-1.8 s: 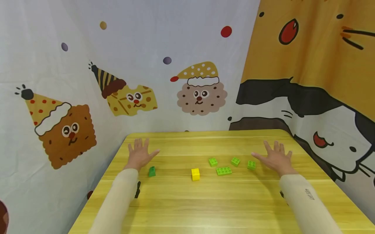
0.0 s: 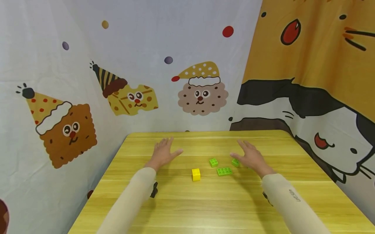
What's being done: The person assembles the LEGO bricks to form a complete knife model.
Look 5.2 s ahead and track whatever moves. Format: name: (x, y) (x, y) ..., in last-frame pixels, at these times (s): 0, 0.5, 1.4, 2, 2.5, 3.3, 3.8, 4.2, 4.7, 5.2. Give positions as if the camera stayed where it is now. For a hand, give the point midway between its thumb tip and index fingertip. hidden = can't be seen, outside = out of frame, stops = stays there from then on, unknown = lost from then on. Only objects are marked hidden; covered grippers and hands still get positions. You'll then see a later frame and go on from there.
yellow square brick: (196, 174) (196, 174) (196, 174) (196, 174) (196, 174) (196, 175) (197, 174) (197, 174) (201, 174) (204, 174)
long lime green brick: (224, 171) (224, 171) (224, 171) (224, 171) (224, 171) (225, 171) (223, 172) (223, 171) (219, 168) (212, 165)
left hand: (178, 144) (182, 146) (190, 156) (193, 165) (196, 173) (196, 176) (196, 176) (197, 176) (200, 175) (203, 174)
right hand: (236, 147) (231, 152) (229, 160) (231, 168) (230, 170) (229, 172) (229, 173) (229, 173) (225, 170) (217, 167)

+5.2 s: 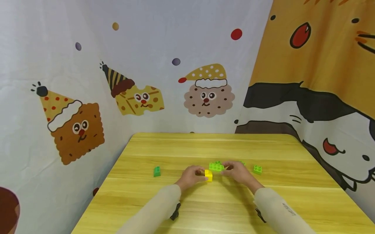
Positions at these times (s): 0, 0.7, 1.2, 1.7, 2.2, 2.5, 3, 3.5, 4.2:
long lime green brick: (217, 167) (211, 171) stops
right hand: (222, 169) (216, 171) stops

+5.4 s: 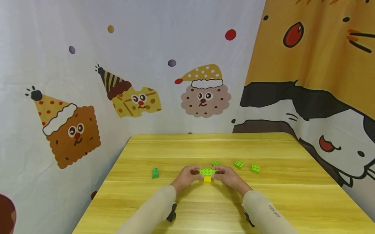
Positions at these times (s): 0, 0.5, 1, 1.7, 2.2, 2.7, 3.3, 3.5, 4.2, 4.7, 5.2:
right hand: (212, 172) (213, 172) (219, 168) (245, 151) (258, 156) (262, 163) (260, 167) stops

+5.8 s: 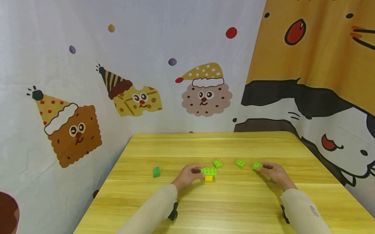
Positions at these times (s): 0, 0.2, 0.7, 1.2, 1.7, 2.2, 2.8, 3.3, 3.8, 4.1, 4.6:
small lime green square brick: (258, 166) (258, 166) (258, 165) (255, 163) (245, 158) (235, 157) (226, 158) (217, 163) (213, 165) (210, 167) (208, 168)
right hand: (263, 167) (263, 166) (263, 165) (260, 163) (249, 158) (238, 157) (228, 159) (220, 163) (215, 166) (212, 168) (210, 169)

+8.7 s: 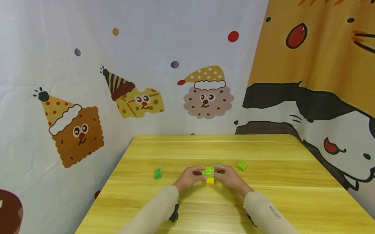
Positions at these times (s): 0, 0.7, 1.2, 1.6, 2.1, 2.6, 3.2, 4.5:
right hand: (212, 172) (212, 171) (212, 172) (212, 171) (218, 167) (229, 157) (244, 155) (246, 167)

